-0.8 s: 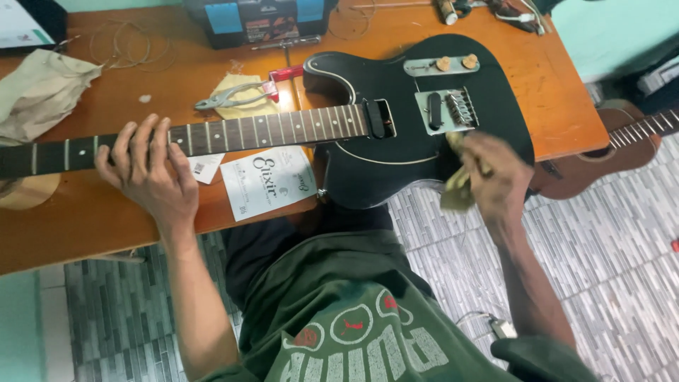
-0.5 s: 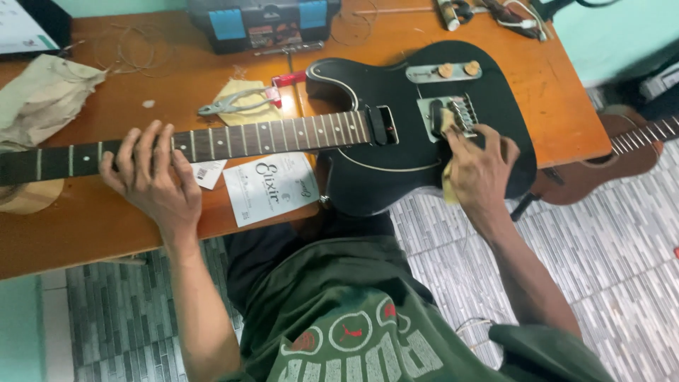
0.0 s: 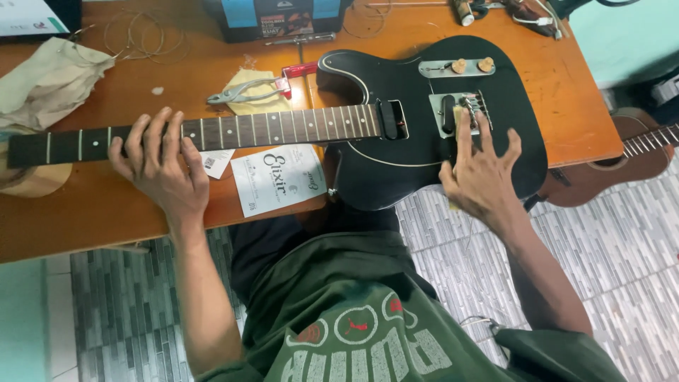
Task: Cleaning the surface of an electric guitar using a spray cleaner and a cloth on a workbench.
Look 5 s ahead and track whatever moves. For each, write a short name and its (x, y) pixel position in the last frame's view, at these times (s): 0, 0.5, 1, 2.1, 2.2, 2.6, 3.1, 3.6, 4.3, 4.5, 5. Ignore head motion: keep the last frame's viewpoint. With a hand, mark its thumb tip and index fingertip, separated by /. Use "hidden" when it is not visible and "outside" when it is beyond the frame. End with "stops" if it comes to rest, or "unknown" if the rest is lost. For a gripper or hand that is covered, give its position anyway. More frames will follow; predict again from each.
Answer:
crumpled yellow wiping cloth: (459, 143) (474, 125) (475, 113) (465, 97) (478, 90) (461, 91) (454, 121) (481, 102) (321, 129) (309, 123) (321, 132)
roll of masking tape: (37, 173) (37, 173) (37, 173) (37, 173) (37, 173) (37, 173) (37, 173) (37, 173) (37, 173) (37, 173) (36, 148)
left hand: (183, 136)/(182, 113) (181, 135)/(179, 112) (184, 135)/(179, 113) (183, 135)/(179, 112) (183, 134)/(179, 111) (181, 134)/(177, 111) (180, 135)/(178, 112) (195, 134)/(179, 109) (24, 172)/outside (38, 173)/outside (78, 167)/outside
right hand: (450, 157)/(468, 106) (469, 115)/(462, 101) (458, 100)/(449, 101) (461, 91)/(455, 84) (466, 76)/(467, 77) (469, 93)/(449, 88) (461, 119)/(449, 121) (485, 93)/(477, 91) (326, 172)/(323, 129) (313, 145)/(311, 106) (325, 146)/(324, 115)

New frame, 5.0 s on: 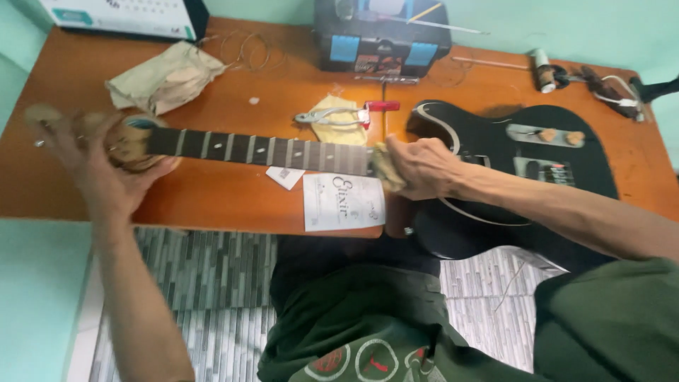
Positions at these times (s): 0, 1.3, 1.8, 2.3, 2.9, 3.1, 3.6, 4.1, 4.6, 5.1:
black electric guitar: (446, 168) (552, 184) (542, 176) (531, 174) stops
crumpled yellow wiping cloth: (386, 168) (481, 179) (455, 204) (336, 148) (391, 146) (396, 159) (435, 179) (353, 217) (293, 220) (260, 194)
roll of masking tape: (146, 138) (239, 145) (244, 145) stops
left hand: (172, 160)/(118, 120) (265, 170)/(189, 131) (273, 174)/(164, 154) (272, 172)/(167, 142) (261, 179)/(174, 158) (260, 178)/(177, 163) (255, 175)/(162, 167) (337, 210)/(331, 189) (284, 194)/(285, 199) (280, 182)/(258, 166)
right hand: (387, 182)/(393, 153) (469, 208)/(475, 184) (469, 194)/(469, 190) (356, 164)/(334, 145) (407, 182)/(394, 157) (413, 196)/(403, 171) (468, 177)/(452, 154) (337, 210)/(326, 203) (389, 196)/(367, 175) (391, 179)/(374, 159)

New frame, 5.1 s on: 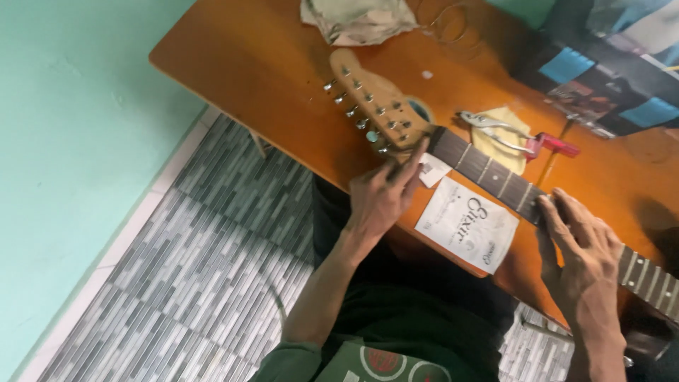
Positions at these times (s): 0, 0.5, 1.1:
crumpled yellow wiping cloth: (397, 170) (496, 254) hidden
left hand: (420, 168)/(418, 143) (479, 249)/(502, 205) (435, 174)/(469, 153)
right hand: (538, 229)/(538, 201) (488, 280)/(524, 230) (612, 317)/(653, 245)

